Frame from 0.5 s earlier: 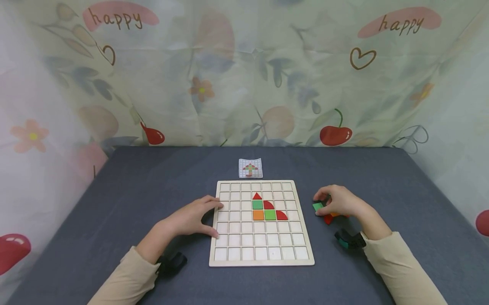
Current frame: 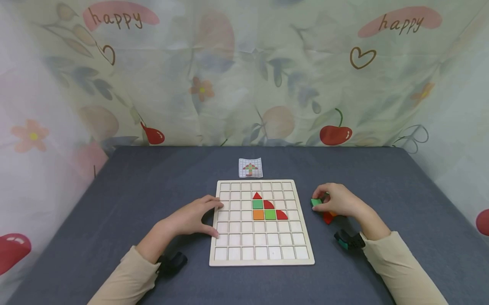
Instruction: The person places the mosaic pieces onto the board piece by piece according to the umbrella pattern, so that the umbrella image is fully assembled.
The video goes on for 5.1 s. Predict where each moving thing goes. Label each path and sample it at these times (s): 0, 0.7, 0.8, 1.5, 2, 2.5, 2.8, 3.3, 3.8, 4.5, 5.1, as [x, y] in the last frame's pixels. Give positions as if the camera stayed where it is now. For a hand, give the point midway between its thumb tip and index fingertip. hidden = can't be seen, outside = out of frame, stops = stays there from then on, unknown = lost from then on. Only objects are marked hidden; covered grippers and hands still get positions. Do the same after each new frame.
green square tile: [316, 202] [301, 199] [300, 199] [281, 202] [267, 204] [256, 210] [250, 214] [246, 215] stops
right hand: [311, 203] [294, 200] [293, 201] [277, 203] [266, 205] [256, 210] [251, 213] [247, 213] [252, 209] [313, 189] [334, 199]

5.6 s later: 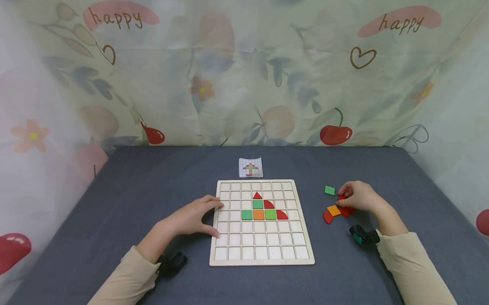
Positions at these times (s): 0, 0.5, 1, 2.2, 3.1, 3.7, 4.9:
red quarter-circle tile: [342, 197] [342, 194] [344, 193] [306, 194] [266, 200] [251, 202] [247, 205]
right hand: [334, 199] [332, 196] [334, 195] [304, 191] [267, 197] [252, 199] [246, 202]

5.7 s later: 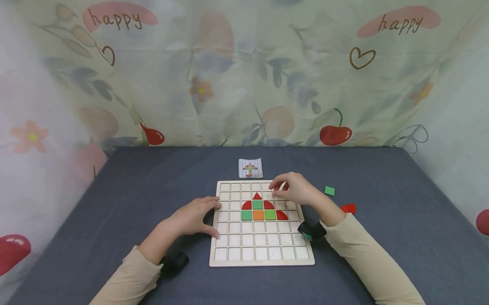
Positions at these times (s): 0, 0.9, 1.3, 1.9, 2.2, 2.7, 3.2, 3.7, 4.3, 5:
red quarter-circle tile: [345, 209] [345, 209] [345, 211] [343, 206] [341, 202] [330, 198] [320, 198] [308, 200] [296, 203] [275, 207]
right hand: [270, 190] [336, 206] [339, 211] [337, 207] [336, 202] [324, 199] [311, 198] [302, 203] [290, 206] [270, 205]

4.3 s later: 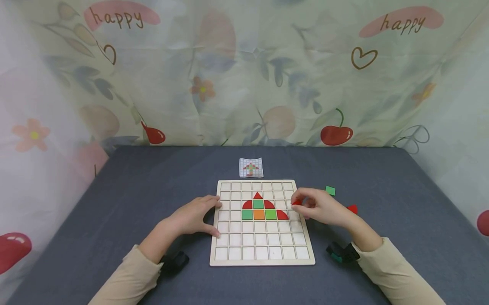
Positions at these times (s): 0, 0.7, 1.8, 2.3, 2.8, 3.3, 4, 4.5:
red quarter-circle tile: [297, 203] [276, 207] [248, 208] [237, 212] stops
right hand: [291, 206] [271, 204] [248, 202] [238, 205] [238, 209] [239, 209] [277, 191] [314, 182]

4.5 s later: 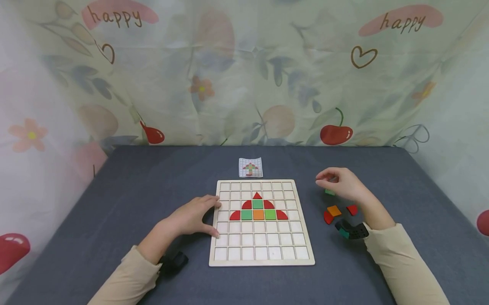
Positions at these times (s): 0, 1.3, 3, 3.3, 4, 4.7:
green square tile: [330, 191] [328, 188] [290, 203] [283, 209] [265, 225] [260, 226]
right hand: [313, 181] [326, 189] [291, 204] [284, 209] [266, 224] [261, 225]

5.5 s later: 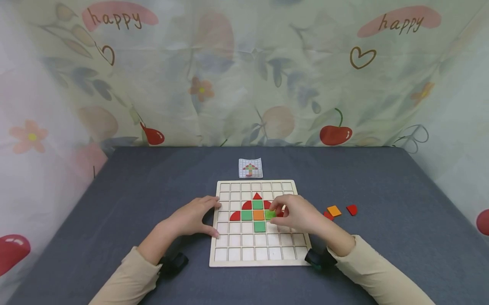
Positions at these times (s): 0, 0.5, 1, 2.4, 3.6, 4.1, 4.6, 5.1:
orange square tile: [334, 211] [334, 211] [334, 211] [319, 203] [295, 209] [288, 211] [281, 215] [274, 222]
right hand: [271, 215] [308, 196] [331, 207] [320, 203] [297, 209] [290, 211] [283, 215] [277, 221]

